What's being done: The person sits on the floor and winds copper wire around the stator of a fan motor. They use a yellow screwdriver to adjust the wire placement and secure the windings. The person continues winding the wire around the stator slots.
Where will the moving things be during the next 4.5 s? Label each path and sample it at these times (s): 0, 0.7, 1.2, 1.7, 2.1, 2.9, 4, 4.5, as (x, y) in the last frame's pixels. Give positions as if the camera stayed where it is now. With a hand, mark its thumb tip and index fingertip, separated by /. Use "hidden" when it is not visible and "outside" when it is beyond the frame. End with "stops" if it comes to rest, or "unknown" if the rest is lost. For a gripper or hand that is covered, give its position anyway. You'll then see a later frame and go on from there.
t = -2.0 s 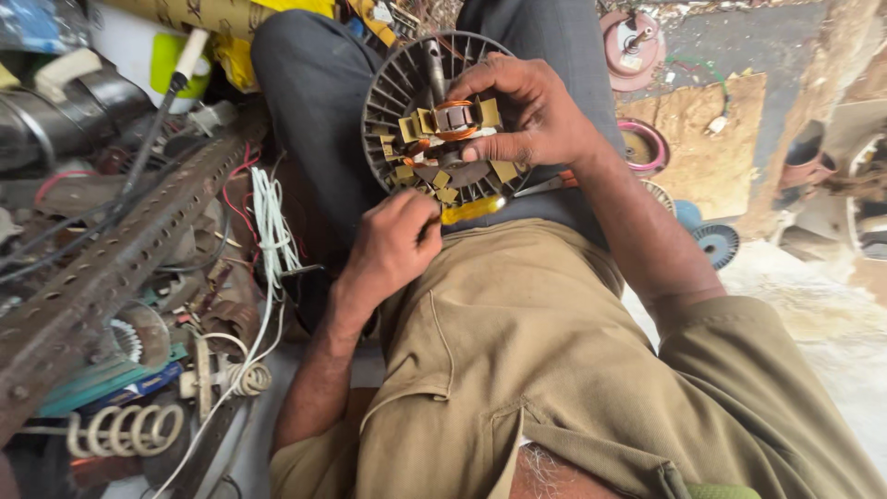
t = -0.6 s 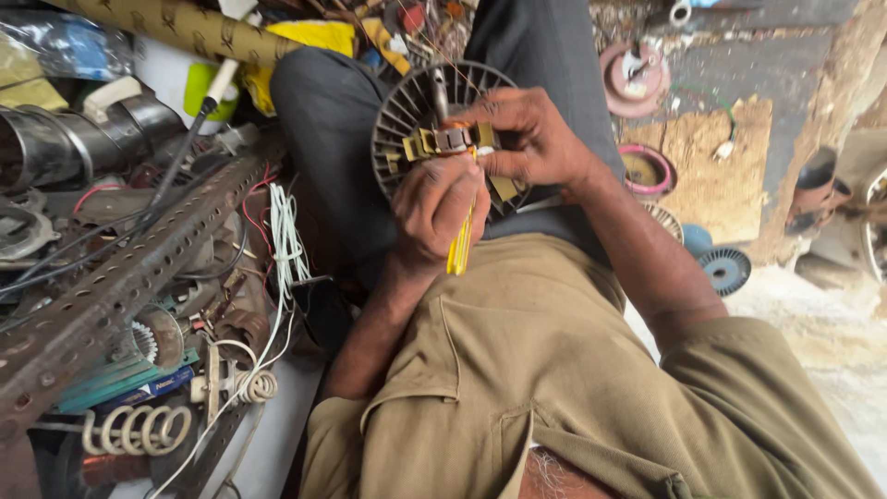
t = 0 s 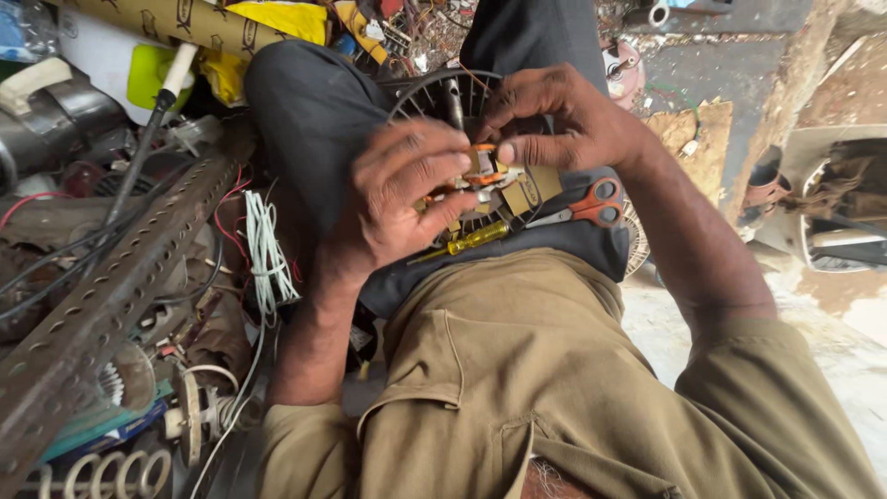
fan motor stator: (478, 166) (468, 169) (463, 171) (461, 178) (461, 178) (467, 160) (474, 153) (481, 165)
thin copper wire: hidden (481, 46) (487, 44) (493, 42) (498, 40) hidden hidden hidden
left hand: (476, 200)/(460, 165) (496, 125)/(481, 121) (517, 117)/(485, 100) (465, 134)/(454, 128) (469, 222)/(470, 208) (519, 104)/(499, 88) (532, 97)/(496, 75) (499, 93)/(472, 85)
right hand: (508, 154)/(491, 140) (556, 223)/(548, 222) (548, 89)/(542, 81) (525, 79)/(523, 65) (509, 164)/(498, 150) (561, 106)/(538, 90) (564, 89)/(549, 76) (536, 67)/(527, 49)

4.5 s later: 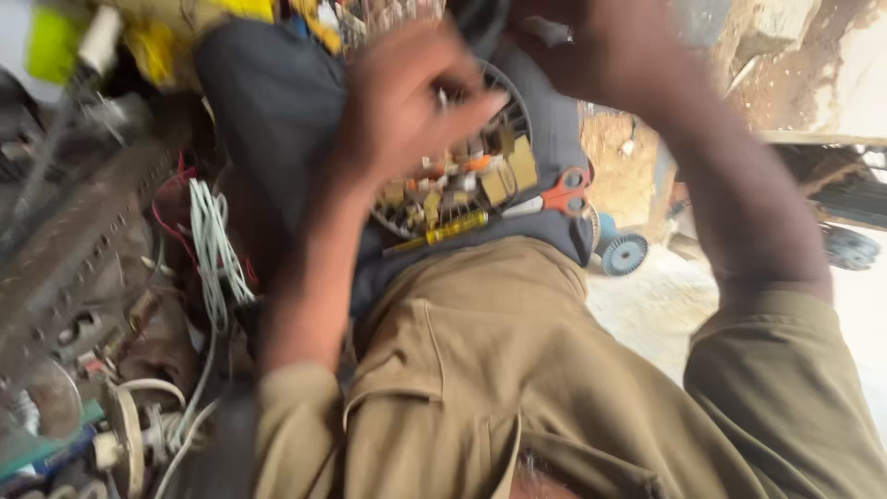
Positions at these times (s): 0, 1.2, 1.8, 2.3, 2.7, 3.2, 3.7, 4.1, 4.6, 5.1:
fan motor stator: (457, 166) (452, 150) (458, 150) (460, 146) (471, 143) (471, 143) (471, 143) (461, 136) (460, 134) (488, 130)
thin copper wire: hidden hidden hidden hidden hidden hidden outside (422, 32) hidden hidden
left hand: (476, 98)/(450, 89) (516, 90)/(489, 68) (510, 82)/(488, 61) (499, 81)/(480, 65) (448, 145)/(431, 141) (453, 184)/(442, 179) (446, 178)/(436, 173) (496, 86)/(485, 70) (506, 78)/(485, 59) (508, 82)/(478, 62)
right hand: (504, 74)/(496, 56) (523, 122)/(531, 109) (527, 178)/(506, 165) (538, 108)/(537, 98) (482, 83)/(478, 76) (466, 97)/(463, 79) (488, 134)/(483, 124) (529, 199)/(523, 193) (535, 137)/(507, 136) (522, 44)/(524, 22)

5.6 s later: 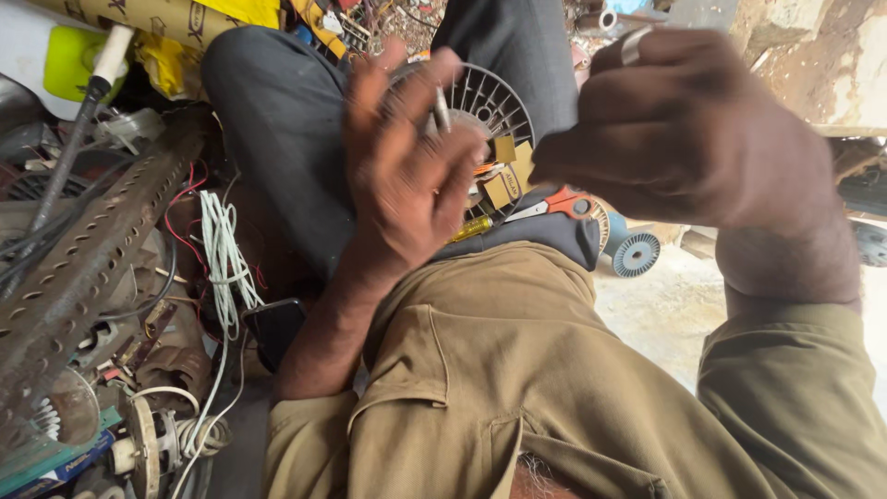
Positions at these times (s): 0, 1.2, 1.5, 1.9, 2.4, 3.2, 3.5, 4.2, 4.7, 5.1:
fan motor stator: (485, 166) (485, 166) (451, 161) (468, 155) (468, 155) (468, 155) (459, 155) (467, 147) (467, 147) (461, 152)
left hand: (488, 162)/(487, 155) (446, 153)/(425, 153) (489, 101)/(475, 80) (446, 193)/(440, 193) (467, 145)/(462, 142) (459, 164)/(440, 160) (472, 122)/(471, 108) (461, 202)/(458, 190) (475, 158)/(466, 145) (502, 100)/(483, 80)
right hand: (541, 183)/(540, 159) (485, 39)/(479, 25) (523, 180)/(509, 182) (475, 116)/(472, 104) (522, 206)/(513, 195) (479, 89)/(463, 83) (523, 214)/(503, 205) (494, 177)/(480, 164) (511, 196)/(500, 185) (530, 142)/(521, 131)

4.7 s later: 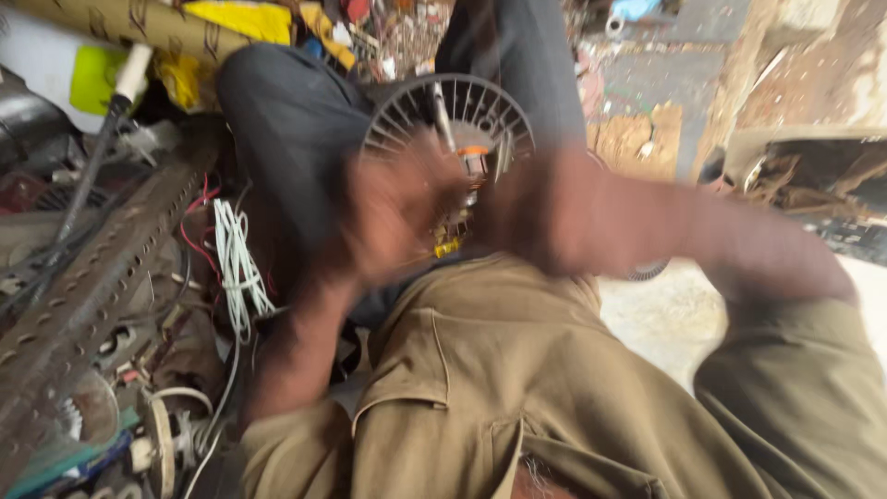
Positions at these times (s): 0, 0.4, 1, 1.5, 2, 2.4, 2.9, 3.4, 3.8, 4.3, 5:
thin copper wire: (484, 39) (484, 38) (485, 36) (480, 27) (474, 17) (469, 9) (473, 58) hidden hidden hidden hidden
left hand: (471, 174)/(462, 162) (499, 117)/(480, 98) (479, 131)/(461, 115) (490, 113)/(466, 93) (481, 128)/(457, 115) (446, 212)/(441, 210) (463, 212)/(468, 204) (479, 167)/(481, 152) (494, 108)/(478, 88) (492, 112)/(459, 93) (494, 113)/(472, 95)
right hand: (509, 209)/(498, 198) (528, 155)/(518, 145) (522, 191)/(495, 183) (522, 123)/(525, 111) (511, 91)/(513, 83) (472, 130)/(463, 118) (491, 186)/(482, 176) (538, 205)/(530, 200) (534, 143)/(518, 138) (528, 108)/(524, 102) (537, 199)/(534, 197)

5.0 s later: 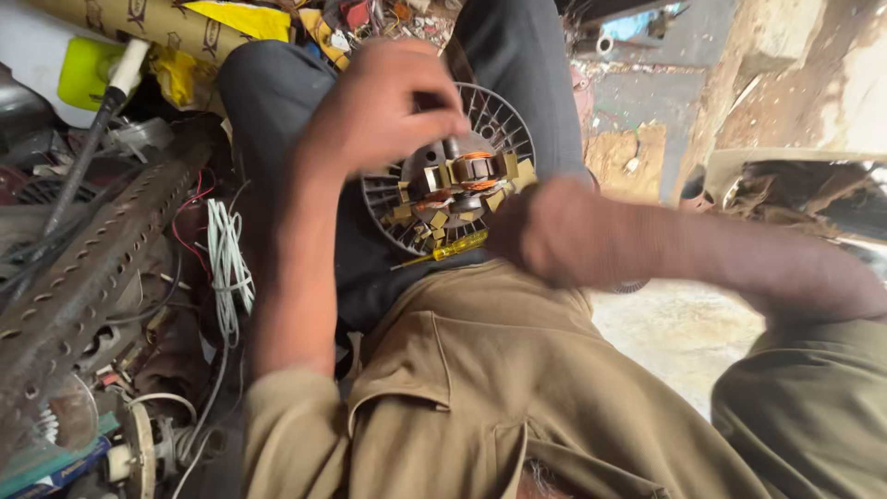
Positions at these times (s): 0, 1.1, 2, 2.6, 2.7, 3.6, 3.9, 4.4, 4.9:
fan motor stator: (464, 173) (469, 169) (491, 158) (491, 158) (491, 158) (471, 160) stops
thin copper wire: hidden (485, 30) hidden hidden (502, 15) (487, 22) (482, 24) hidden hidden
left hand: (486, 138)/(466, 120) (491, 133)/(482, 112) (484, 141)/(466, 139) (474, 150)/(466, 149) (468, 207)/(460, 203) (527, 101)/(498, 78) (466, 221)/(457, 220) (477, 153)/(478, 140) (490, 102)/(478, 87)
right hand: (522, 217)/(520, 215) (538, 208)/(530, 197) (507, 88)/(495, 74) (531, 229)/(523, 210) (502, 155)/(505, 139) (548, 117)/(559, 107) (504, 148)/(486, 140) (533, 225)/(526, 215) (533, 206)/(525, 199)

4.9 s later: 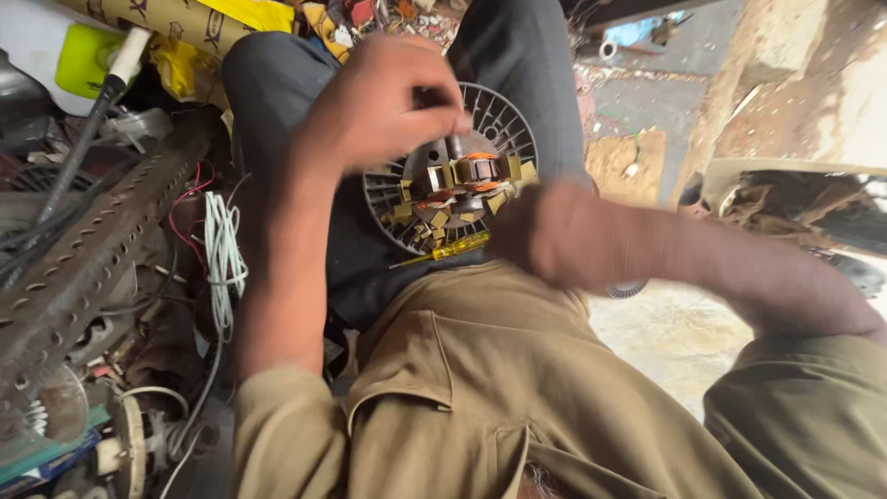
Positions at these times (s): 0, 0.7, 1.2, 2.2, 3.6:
left hand: (482, 122)/(471, 107) (497, 226)/(485, 212) (484, 92)/(455, 89) (461, 152)/(465, 145) (519, 133)/(495, 114)
right hand: (521, 220)/(513, 214) (554, 169)/(553, 163) unknown

